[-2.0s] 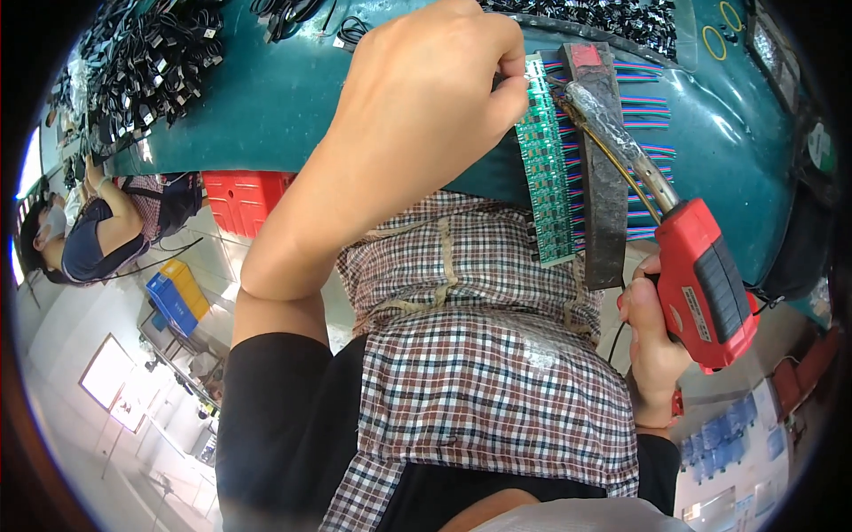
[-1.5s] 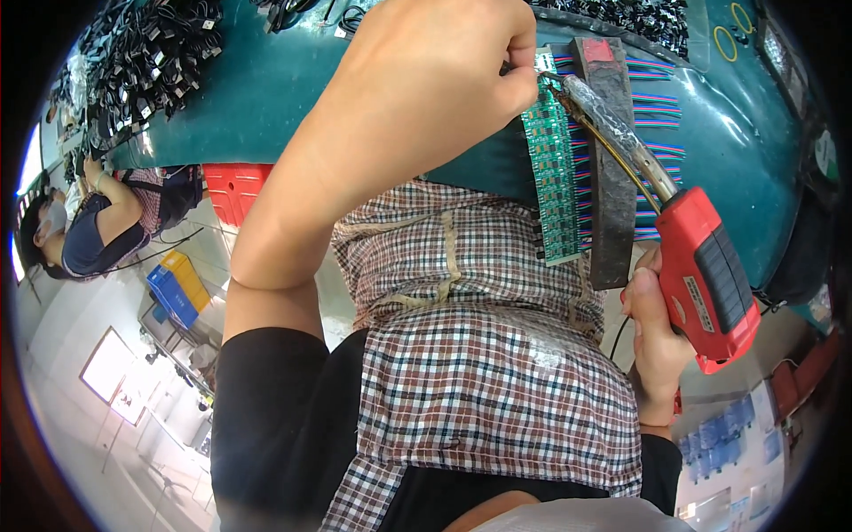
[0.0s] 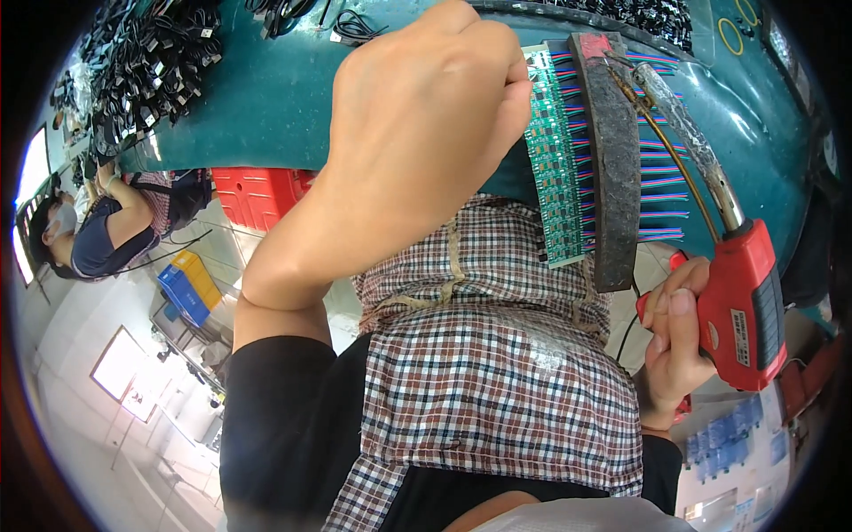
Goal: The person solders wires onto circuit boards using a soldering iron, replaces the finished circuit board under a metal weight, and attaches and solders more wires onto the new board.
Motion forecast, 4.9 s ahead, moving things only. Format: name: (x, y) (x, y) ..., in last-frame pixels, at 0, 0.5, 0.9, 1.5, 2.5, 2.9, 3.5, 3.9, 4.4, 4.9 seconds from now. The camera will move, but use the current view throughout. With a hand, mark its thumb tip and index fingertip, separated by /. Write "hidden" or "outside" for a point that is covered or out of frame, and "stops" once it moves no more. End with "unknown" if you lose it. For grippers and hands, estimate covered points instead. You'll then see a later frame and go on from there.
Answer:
red soldering gun: (739, 273) (729, 275) (698, 265) (706, 263) (736, 272) (738, 262) (745, 254) (773, 204) (725, 166) (804, 179)
black bundled USB cable: hidden (492, 90) (494, 92) (505, 96) (392, 92) stops
black bundled USB cable: hidden hidden hidden hidden outside outside (427, 75) (490, 125) (533, 166) (513, 119)
left hand: (501, 72)/(494, 76) (519, 85)/(499, 78) (518, 84)/(496, 82) (516, 85)/(499, 84) outside outside (479, 48)/(475, 40) (548, 111)/(542, 109) (586, 175)/(568, 165) (554, 159)/(553, 153)
right hand: (679, 282)/(683, 283) (666, 294)/(672, 288) (635, 297)/(651, 278) (636, 295)/(651, 287) (678, 288)/(679, 288) (675, 281)/(677, 275) (678, 272)/(685, 267) (669, 232)/(709, 200) (616, 195)/(664, 144) (681, 211)/(736, 148)

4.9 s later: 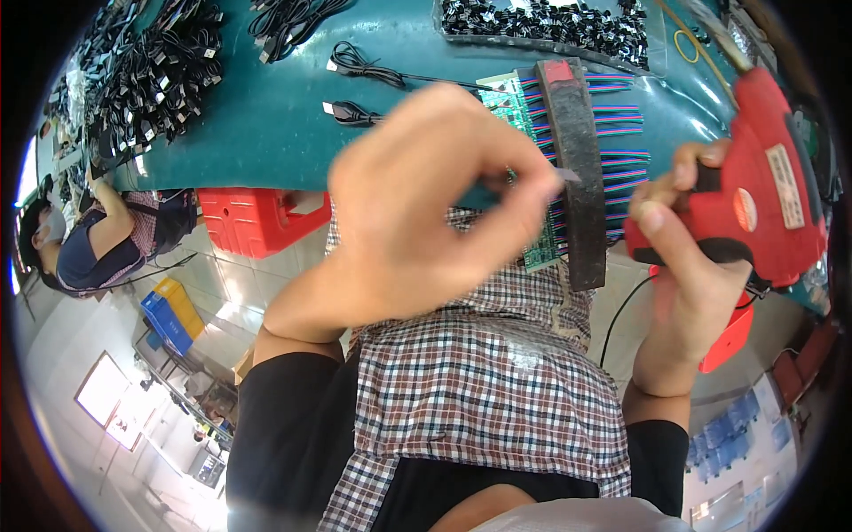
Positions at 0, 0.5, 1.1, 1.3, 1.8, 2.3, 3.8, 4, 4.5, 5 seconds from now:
red soldering gun: (759, 166) (694, 255) (667, 254) (664, 253) (662, 252) (682, 259) (680, 266) (686, 267) (705, 265) (711, 265)
black bundled USB cable: (488, 144) (468, 106) hidden hidden hidden hidden hidden hidden hidden (373, 83)
left hand: (525, 177)/(524, 171) (489, 106)/(469, 99) (479, 98)/(435, 99) (473, 93)/(430, 88) (470, 91)/(427, 83) (472, 90)/(430, 88) (479, 102)/(438, 99) (478, 100)/(439, 99) (506, 117)/(484, 98) outside
right hand: (644, 214)/(692, 152) (628, 292)/(646, 252) (613, 289)/(622, 268) (611, 288)/(622, 267) (607, 289)/(621, 266) (621, 288)/(633, 282) (618, 295)/(627, 292) (627, 294)/(634, 294) (650, 288)/(653, 285) (656, 288)/(658, 285)

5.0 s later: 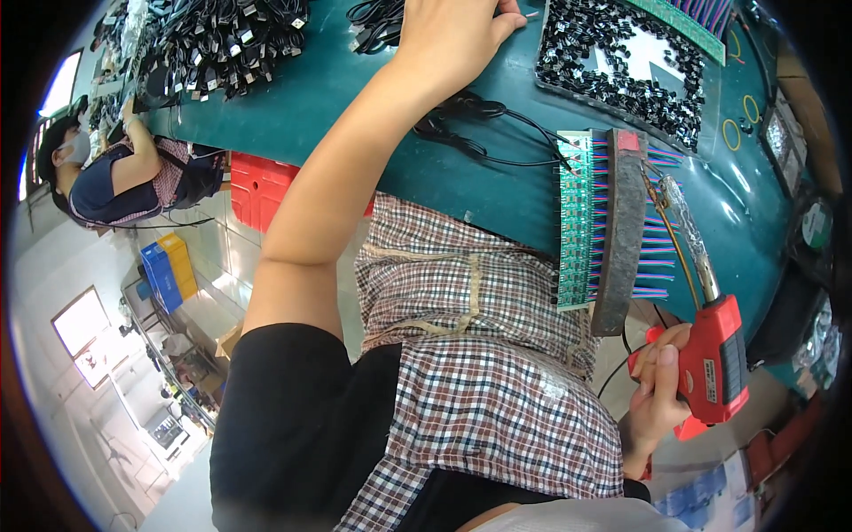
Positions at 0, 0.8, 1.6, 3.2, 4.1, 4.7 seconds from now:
red soldering gun: (715, 332) (744, 292) (742, 243) (669, 334) (672, 348) (660, 337)
black bundled USB cable: (389, 29) (570, 205) (576, 256) (555, 185) (556, 184) (561, 189)
left hand: (513, 19)/(503, 5) (599, 199)/(591, 199) (598, 246)/(591, 242) (559, 175)/(548, 172) stops
right hand: (665, 345)/(666, 343) (651, 299)/(685, 275) (636, 270)/(675, 228) (614, 349)/(623, 344) (615, 363)/(625, 352) (608, 359)/(618, 353)

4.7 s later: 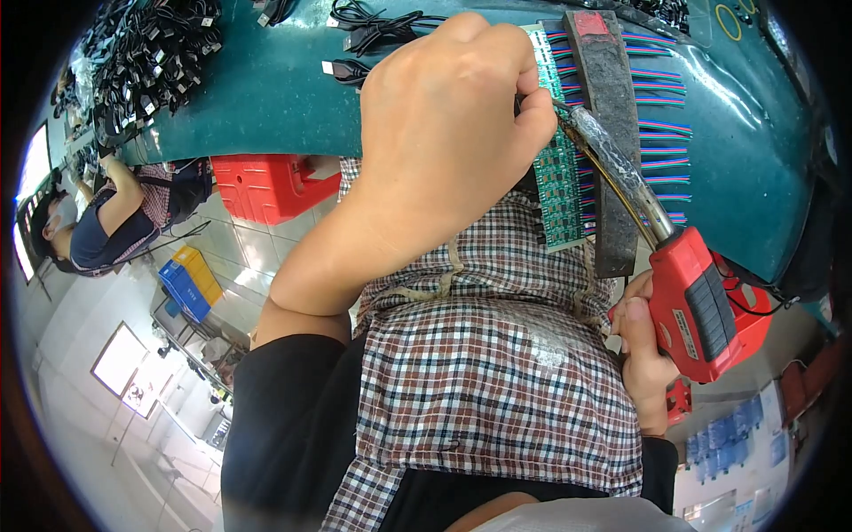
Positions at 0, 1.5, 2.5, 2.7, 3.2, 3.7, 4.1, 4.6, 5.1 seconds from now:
red soldering gun: (684, 271) (729, 278) (740, 276) (765, 231) (730, 186) (765, 202) (741, 287) (685, 273) (681, 270)
black bundled USB cable: (519, 98) (391, 101) stops
black bundled USB cable: hidden outside (505, 107) (539, 150) (565, 194) (504, 135) (504, 82) (516, 82) hidden
left hand: (524, 91)/(509, 86) outside (543, 122)/(546, 108) (564, 179)/(574, 162) (568, 214)/(581, 195) (541, 149)/(532, 140) (531, 98)/(520, 83) (538, 85)/(516, 81) (537, 83)/(512, 80)
right hand: (626, 300)/(637, 293) (666, 293)/(675, 290) (668, 287)/(686, 281) (655, 246)/(697, 208) (622, 226)/(651, 164) (649, 214)/(673, 178) (661, 303)/(689, 261) (623, 299)/(633, 286) (623, 297)/(633, 288)

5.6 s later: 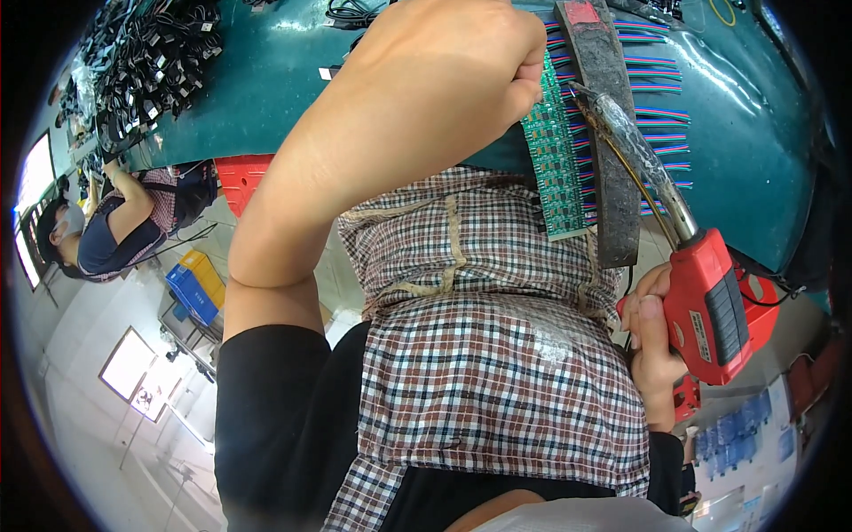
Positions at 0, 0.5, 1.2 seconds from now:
left hand: (528, 71)/(504, 75) (522, 89)/(504, 80) (523, 91)/(505, 87)

